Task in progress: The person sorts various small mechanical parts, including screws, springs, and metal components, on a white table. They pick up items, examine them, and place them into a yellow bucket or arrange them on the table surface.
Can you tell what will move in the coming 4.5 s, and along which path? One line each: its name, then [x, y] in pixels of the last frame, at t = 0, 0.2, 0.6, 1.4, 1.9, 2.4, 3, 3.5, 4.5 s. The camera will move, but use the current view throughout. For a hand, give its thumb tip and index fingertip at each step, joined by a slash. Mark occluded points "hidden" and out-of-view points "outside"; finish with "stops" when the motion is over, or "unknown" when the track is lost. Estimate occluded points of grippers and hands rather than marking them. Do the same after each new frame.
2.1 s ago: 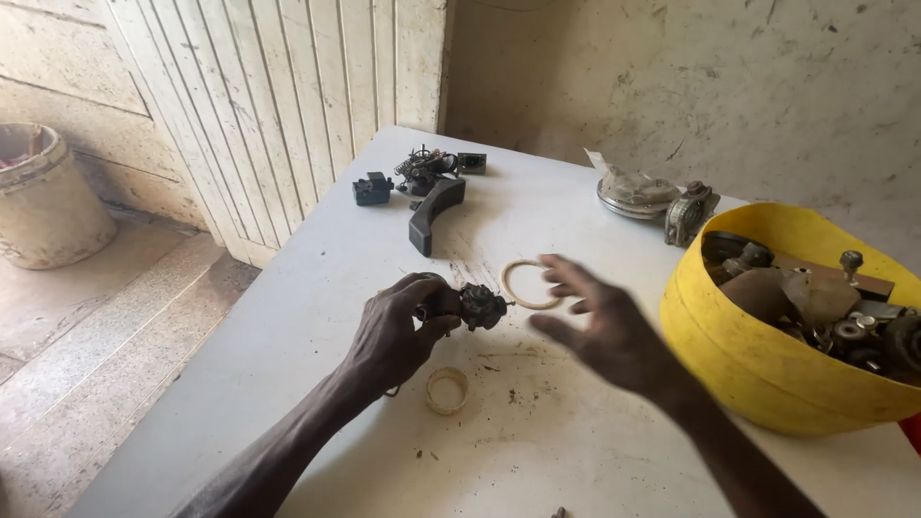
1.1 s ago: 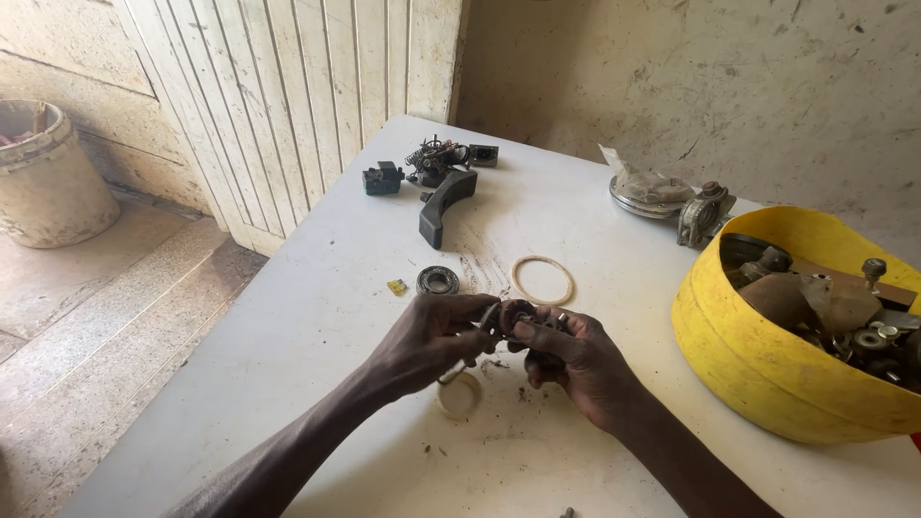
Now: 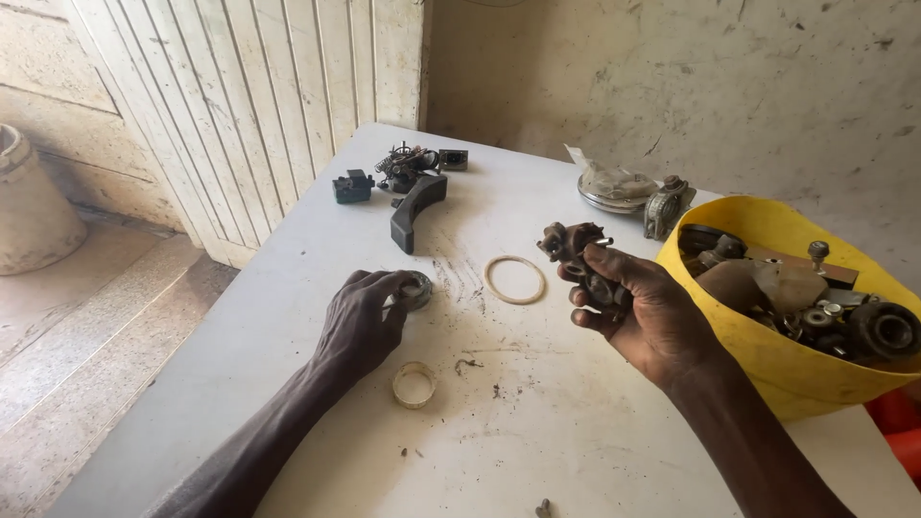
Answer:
dark rusty metal assembly: [584, 265] [564, 284] [520, 322] [647, 244] [784, 219] [755, 249] stops
U-shaped wire clip: [396, 298] [422, 320] [425, 329] [432, 348] stops
small dark metal fitting: hidden hidden [472, 305] [441, 314] [444, 326] [447, 330] [484, 338] [674, 306] hidden
left hand: [404, 304]/[413, 278] [425, 326]/[430, 277] [483, 322]/[479, 305] [448, 331]/[456, 319] [454, 339]/[459, 328] [456, 339]/[464, 330] [488, 347]/[489, 337] [476, 336]/[462, 311] [412, 315]/[401, 289]
right hand: [586, 248]/[571, 253] [557, 263]/[548, 274] [507, 314]/[493, 311] [642, 237]/[632, 223] [759, 235]/[799, 207] [759, 261]/[763, 237] [492, 335]/[468, 324] [652, 288]/[642, 279] [868, 280]/[837, 270]

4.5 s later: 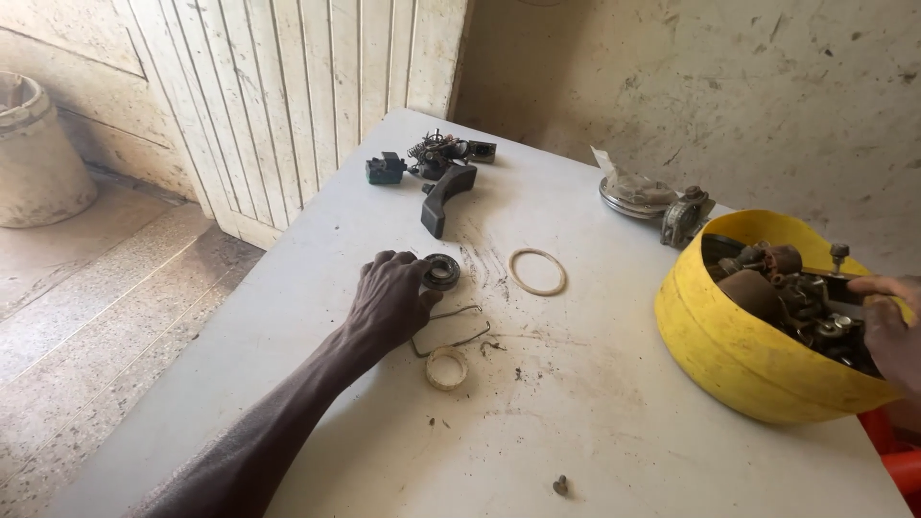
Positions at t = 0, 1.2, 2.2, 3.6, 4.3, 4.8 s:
tangle of wires and metal parts: [436, 151] [446, 145] [516, 277] [551, 307] [542, 302] [529, 300]
left hand: [439, 297]/[429, 271] [453, 159]/[433, 141] [517, 232]/[512, 258] [526, 306]/[529, 276] [489, 278]/[498, 273] [447, 265]/[456, 254]
right hand: [877, 299]/[848, 287] [534, 296]/[542, 279] [548, 293]/[552, 276] [595, 272]/[573, 284] [592, 271]/[578, 277] [574, 279]/[560, 294]

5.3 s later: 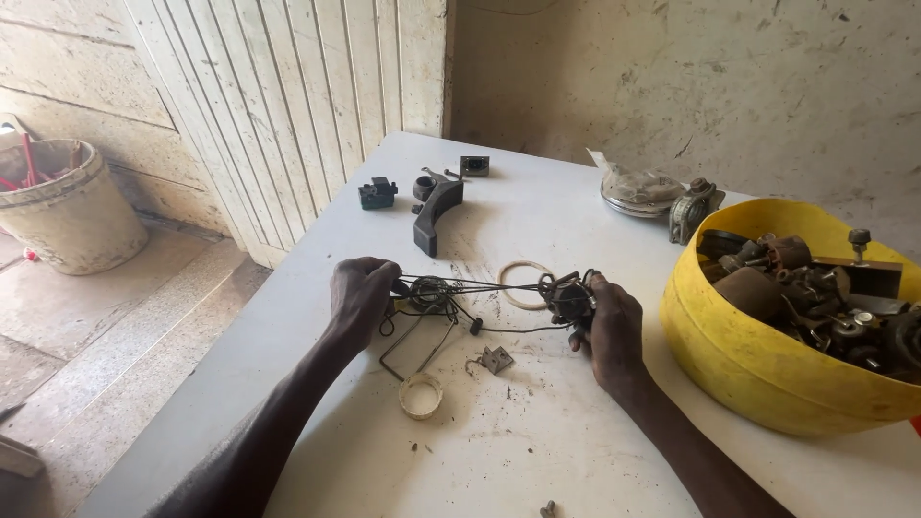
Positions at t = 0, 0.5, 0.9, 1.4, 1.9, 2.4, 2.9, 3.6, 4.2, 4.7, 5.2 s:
tangle of wires and metal parts: [518, 299] [528, 299] [547, 302] [538, 308] [529, 308] [543, 292] [560, 291] [828, 207] [828, 211] [785, 245] [778, 239]
round ball bearing: [429, 294] [429, 294] [429, 294] [438, 290] [440, 296] [392, 271] [406, 265] [388, 271] [404, 284] stops
left hand: [396, 274]/[398, 273] [388, 269]/[389, 261] [398, 264]/[408, 251] [453, 301]/[434, 285] [460, 315]/[434, 285] [405, 244]/[408, 250] [400, 227]/[417, 250] [393, 233]/[405, 256] [413, 243]/[423, 270] [422, 247]/[428, 276] [415, 250]/[426, 266]
right hand: [591, 276]/[575, 293] [612, 277]/[592, 291] [597, 273]/[580, 289] [586, 277]/[574, 295] [579, 279]/[578, 285] [600, 279]/[584, 289] [607, 262]/[564, 276] [899, 123]/[803, 143] [852, 130]/[860, 148] [788, 207]/[805, 203] [661, 274]/[643, 260]

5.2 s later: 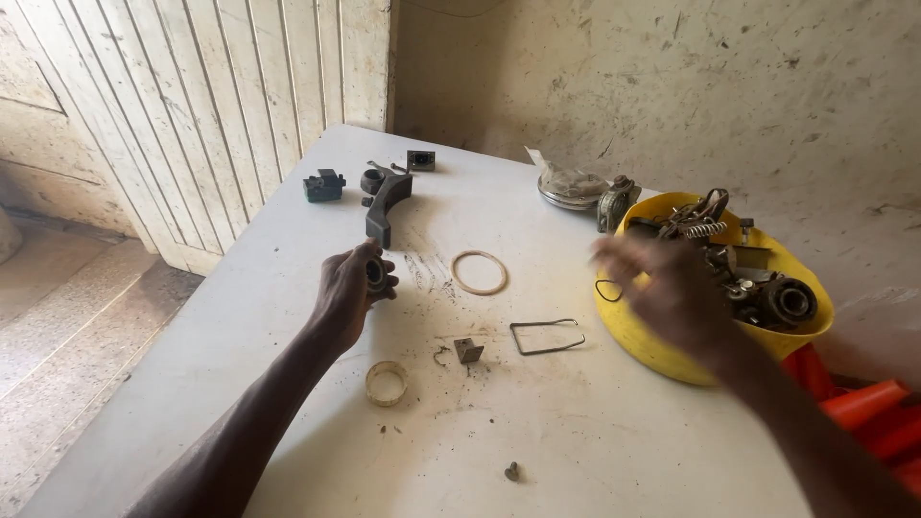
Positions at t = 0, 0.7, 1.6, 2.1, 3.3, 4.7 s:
U-shaped wire clip: [545, 337] [560, 371] [768, 254] [765, 246] stops
round ball bearing: [374, 275] [434, 305] [460, 329] [479, 354] [483, 336] [772, 285]
small metal angle bracket: [468, 351] [468, 351] [481, 345] [519, 366] [795, 283] hidden
left hand: [376, 242]/[386, 258] [468, 314]/[447, 311] [485, 344]/[480, 346] [523, 352]/[503, 374] [471, 297]/[490, 325] [770, 284]/[755, 295]
right hand: [605, 257]/[589, 246] [573, 368]/[567, 364] [783, 248]/[802, 226] [506, 379]/[501, 357] [775, 273]/[789, 259] [560, 411]/[578, 425]

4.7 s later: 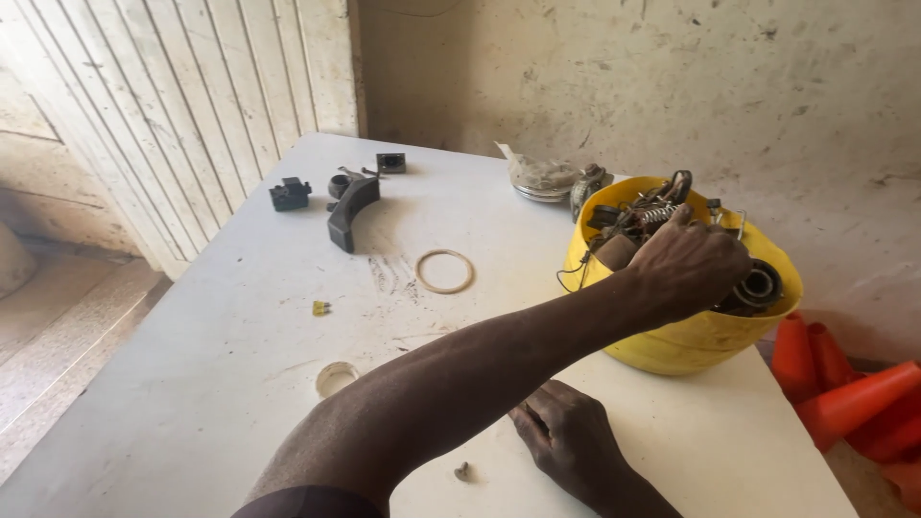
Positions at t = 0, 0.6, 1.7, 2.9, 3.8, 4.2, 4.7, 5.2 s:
round ball bearing: [727, 266] [708, 251] stops
dark rectangular metal clip: [391, 163] [391, 163] [391, 163] [364, 160] [437, 211] [432, 219] [428, 219] [437, 227]
small flat metal lever: [355, 173] [355, 173] [355, 173] [351, 169] [420, 204] [412, 207] [409, 210] [417, 220]
left hand: [730, 265]/[714, 278] [516, 290]/[513, 283] [301, 200]/[284, 181] [302, 201]/[283, 187] stops
right hand: [516, 408]/[535, 422] [514, 405]/[514, 395] [398, 156]/[391, 139] [352, 172]/[357, 166] [417, 211]/[419, 207] [415, 212]/[415, 207] [412, 220]/[411, 220] [418, 220]/[415, 209]

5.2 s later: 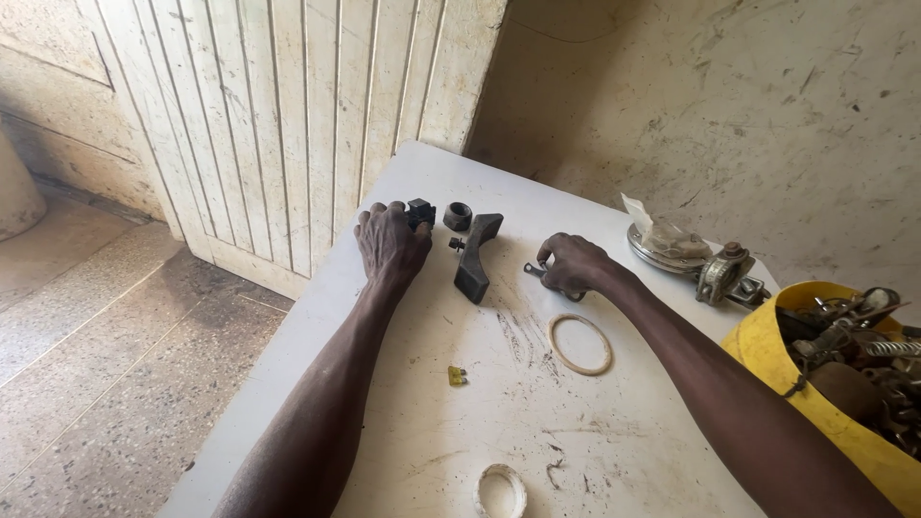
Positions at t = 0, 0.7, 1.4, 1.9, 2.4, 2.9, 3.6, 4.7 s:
dark rectangular metal clip: [573, 291] [829, 294] outside outside outside outside hidden hidden
small flat metal lever: [541, 273] [801, 297] outside [907, 437] stops
curved dark brake pad: [475, 255] [475, 255] [475, 255] [475, 255] [475, 255] [475, 255] [475, 255] outside
left hand: [423, 228]/[405, 216] [423, 230]/[406, 222] [424, 230]/[406, 220] [423, 232]/[407, 219] [426, 233]/[409, 220] [427, 232]/[410, 217] [418, 211]/[398, 209] [397, 211]/[410, 211]
right hand: [551, 278]/[541, 261] [782, 295]/[782, 276] outside outside outside outside [505, 323]/[515, 283] outside

